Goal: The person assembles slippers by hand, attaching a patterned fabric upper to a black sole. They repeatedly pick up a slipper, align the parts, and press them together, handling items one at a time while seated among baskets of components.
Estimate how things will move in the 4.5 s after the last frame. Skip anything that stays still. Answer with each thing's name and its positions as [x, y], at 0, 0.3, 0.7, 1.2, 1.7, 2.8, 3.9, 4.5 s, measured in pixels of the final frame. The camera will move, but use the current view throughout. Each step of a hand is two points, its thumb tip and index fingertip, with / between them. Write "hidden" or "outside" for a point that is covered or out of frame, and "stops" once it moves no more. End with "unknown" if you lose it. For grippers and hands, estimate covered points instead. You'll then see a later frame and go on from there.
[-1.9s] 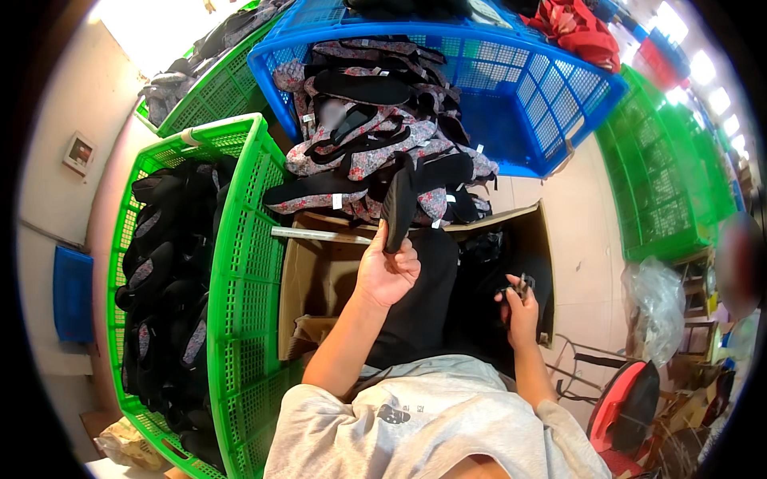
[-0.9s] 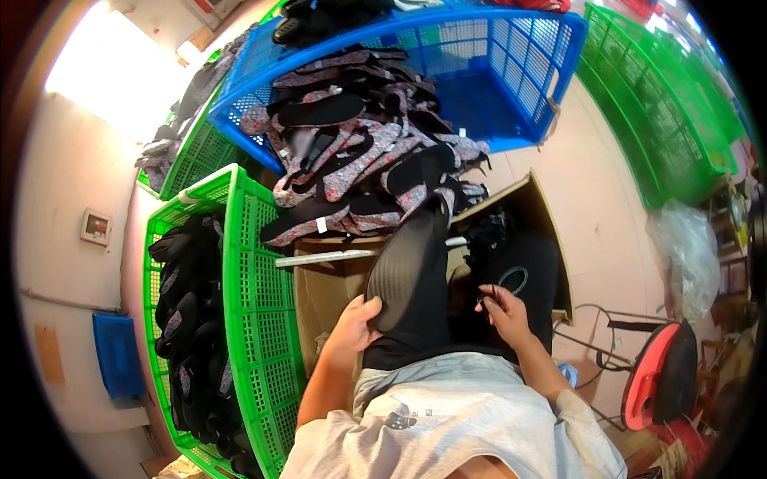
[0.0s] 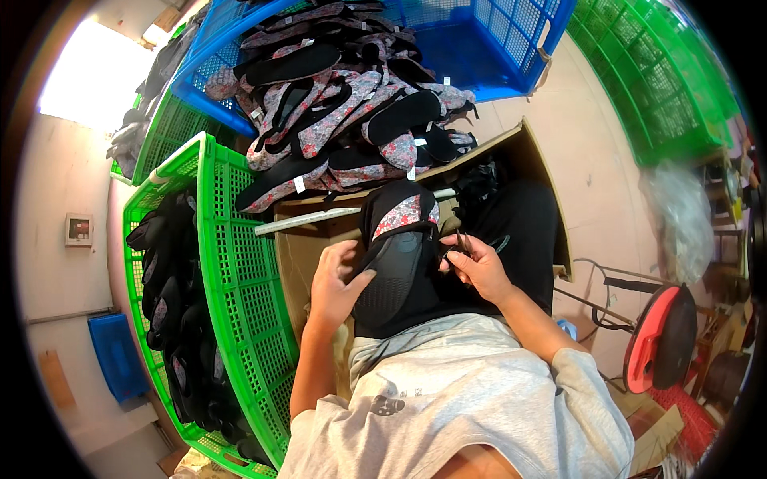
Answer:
black slipper with floral lining: [395, 257] [405, 242] [409, 231] [410, 232] [410, 235] [408, 235] [409, 251] [407, 262]
thread snips with cord loop: [461, 247] [460, 246] [459, 244] [468, 229] [443, 237] [435, 232] [442, 229] [460, 226]
left hand: [370, 275]/[356, 248] [409, 251]/[402, 236] [414, 230]/[405, 223] [411, 229]/[408, 230] [417, 236]/[413, 238] [421, 237]/[418, 239] [398, 223]/[395, 224] [384, 251]/[385, 246]
right hand: [452, 253]/[443, 242] [451, 255]/[441, 243] [448, 254]/[439, 242] [465, 236]/[449, 234] [447, 238]/[452, 238] [441, 232]/[451, 231] [446, 237]/[452, 230] [453, 237]/[455, 235]

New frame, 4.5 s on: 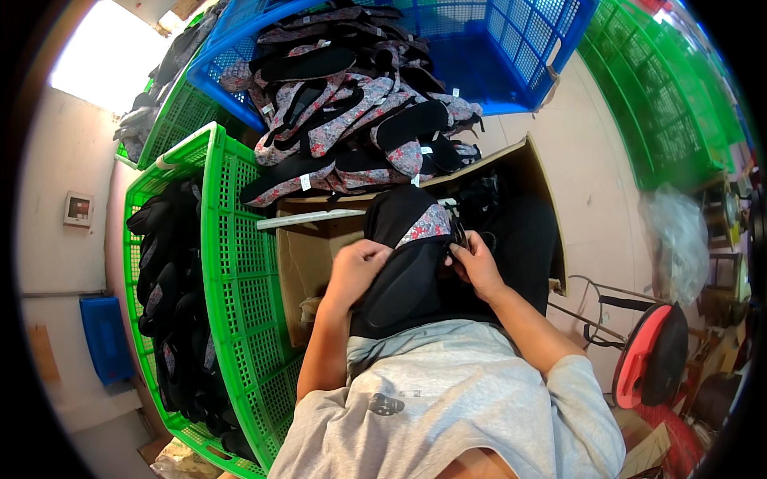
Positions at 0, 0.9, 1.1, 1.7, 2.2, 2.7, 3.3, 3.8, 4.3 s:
black slipper with floral lining: [405, 266] [389, 232] [385, 231] [388, 227] [393, 225] [390, 228] [394, 229] [422, 262] [408, 279]
thread snips with cord loop: [459, 235] [461, 249] [467, 240] [468, 243] [467, 242] [467, 240] [468, 242] [466, 236] [457, 252]
left hand: [383, 253]/[385, 249] [396, 235]/[392, 223] [408, 242]/[408, 227] [440, 259]/[425, 247] [443, 258]/[429, 245] [429, 248]/[422, 241] [425, 236]/[410, 240] [395, 286]/[406, 275] [392, 286]/[394, 269]
right hand: [452, 245]/[454, 243] [445, 262]/[438, 239] [451, 253]/[447, 234] [453, 255]/[449, 241] [454, 256]/[449, 241] [455, 254]/[449, 241] [461, 249]/[448, 243] [462, 244]/[447, 236] [436, 265]/[435, 247]

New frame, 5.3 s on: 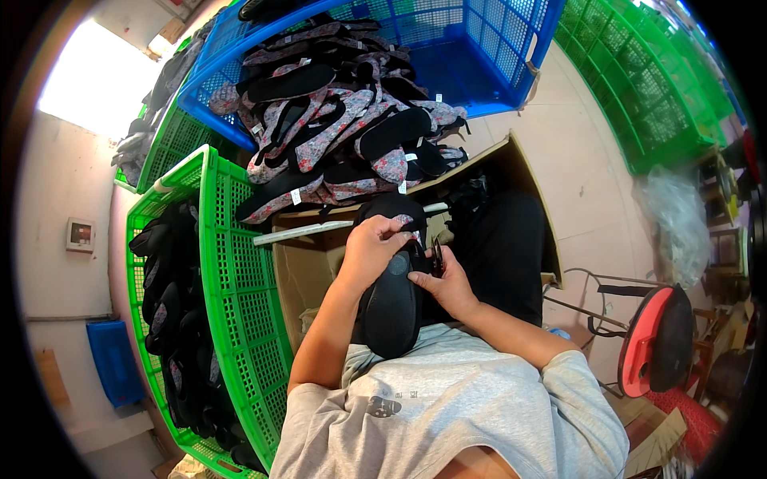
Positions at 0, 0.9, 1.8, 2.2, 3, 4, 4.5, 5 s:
thread snips with cord loop: [436, 259] [434, 255] [425, 244] [424, 243] [424, 242] [424, 241] [425, 241] [438, 257]
left hand: [406, 238]/[403, 230] [417, 226]/[410, 237] [423, 227]/[418, 238] [425, 228]/[420, 238] [425, 228]/[422, 236] [427, 227]/[423, 237] [427, 227]/[422, 237] [378, 292]/[384, 277]
right hand: [409, 275]/[424, 259] [444, 251]/[435, 258] [430, 243]/[429, 251] [430, 243]/[431, 250] [429, 243]/[428, 248] [429, 242]/[429, 248] [430, 239]/[428, 248] [430, 275]/[430, 263]

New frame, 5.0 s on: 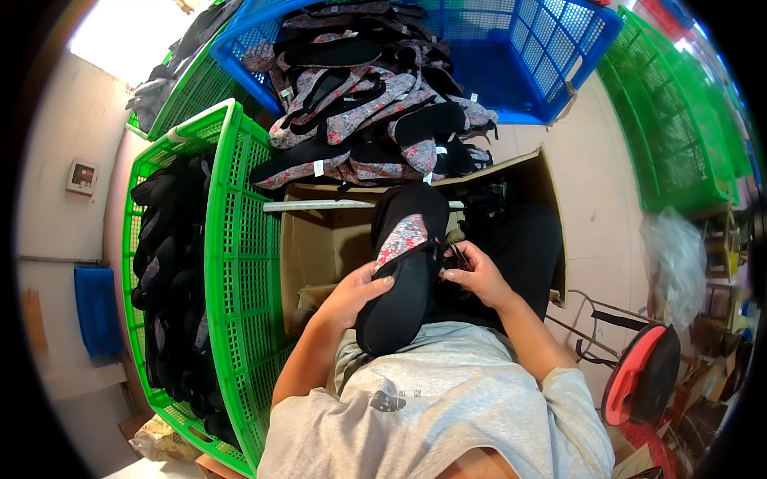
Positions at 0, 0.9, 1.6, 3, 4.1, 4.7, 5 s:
black slipper with floral lining: [398, 284] [483, 193] [437, 240] [408, 223] [425, 196] [382, 226] [383, 229]
thread snips with cord loop: [458, 256] hidden [468, 269] [407, 198] [459, 162] [411, 214] [402, 215]
left hand: [392, 281]/[399, 267] [508, 212]/[501, 201] [431, 257]/[431, 258] [389, 231]/[379, 224] [434, 227]/[415, 220] [356, 235]/[351, 230] [390, 252]/[373, 228]
right hand: [447, 272]/[448, 260] [525, 237]/[538, 220] [453, 300]/[457, 279] [393, 217]/[397, 217] [439, 167]/[435, 177] [387, 233]/[397, 223] [392, 231]/[392, 234]

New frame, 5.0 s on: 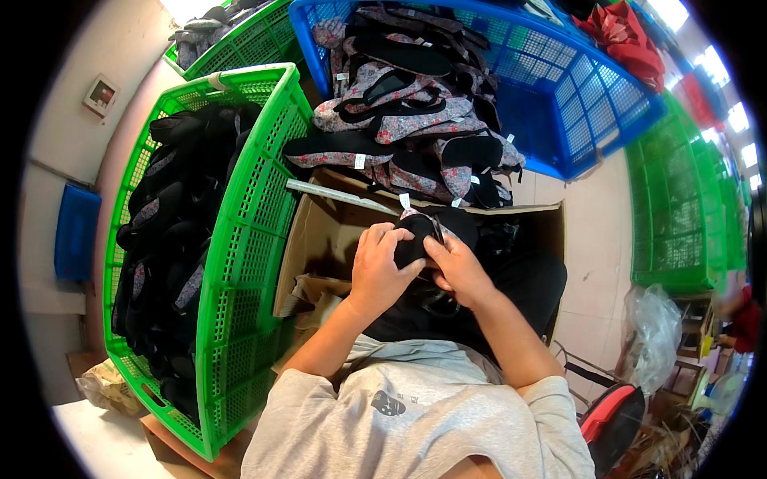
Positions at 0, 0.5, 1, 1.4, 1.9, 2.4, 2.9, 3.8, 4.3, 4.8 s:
black slipper with floral lining: [416, 239] [426, 245] [442, 259] [441, 255] [437, 241] [420, 231] [405, 250] [416, 258] [398, 256] [398, 255]
thread snips with cord loop: [437, 231] [445, 234] [459, 252] [453, 244] [449, 239] [427, 237] [437, 289] [478, 239] [468, 231] [471, 229]
left hand: [416, 263]/[408, 236] [425, 267]/[416, 252] [426, 265]/[433, 249] [427, 249]/[433, 237] [434, 208]/[433, 201] [405, 200]/[411, 179] [400, 225]/[415, 194] [407, 228]/[422, 211] [406, 231]/[417, 235] [399, 232]/[411, 233]
right hand: [425, 244]/[422, 246] [438, 253]/[452, 231] [453, 261]/[460, 256] [450, 254]/[457, 248] [444, 249]/[452, 244] [424, 250]/[432, 243] [420, 288]/[425, 288] [460, 249]/[457, 251] [450, 243]/[448, 247] [452, 244]/[450, 247]

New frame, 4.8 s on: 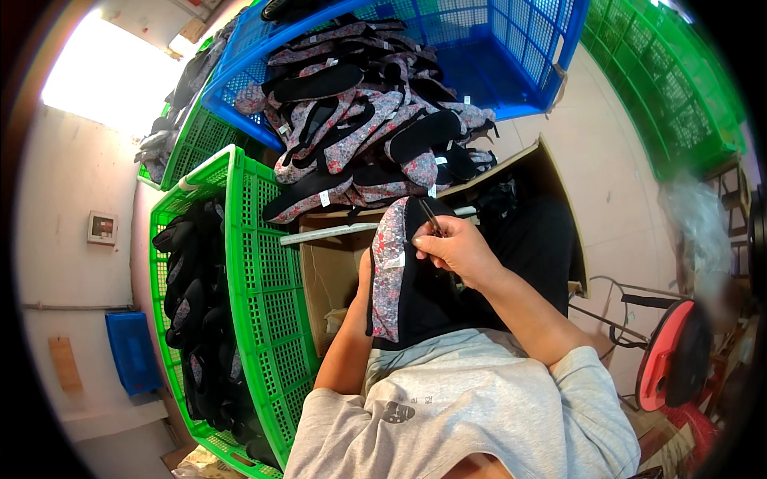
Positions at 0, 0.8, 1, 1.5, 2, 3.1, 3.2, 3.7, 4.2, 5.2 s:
black slipper with floral lining: [392, 266] [428, 232] [428, 234] [464, 216] [447, 255] [414, 255] [413, 252] [414, 254] [406, 240] [413, 236]
thread snips with cord loop: [430, 219] [495, 212] [499, 217] [521, 234] [475, 283] [422, 231] [422, 228] [425, 231] [426, 228] [462, 214]
left hand: [383, 245]/[395, 240] [390, 250]/[389, 242] [384, 252]/[386, 242] [464, 227]/[469, 208] [439, 272]/[442, 265] [394, 255]/[390, 255] [399, 261]/[396, 261] [425, 285]/[404, 284] [397, 271]/[381, 268] [404, 252]/[391, 235]
right hand: [417, 241]/[418, 245] [467, 230]/[465, 210] [472, 233]/[470, 213] [496, 266]/[504, 249] [469, 318]/[464, 297] [411, 250]/[416, 245] [411, 248]/[415, 243] [410, 248]/[413, 242] [404, 236]/[411, 235] [445, 224]/[454, 211]

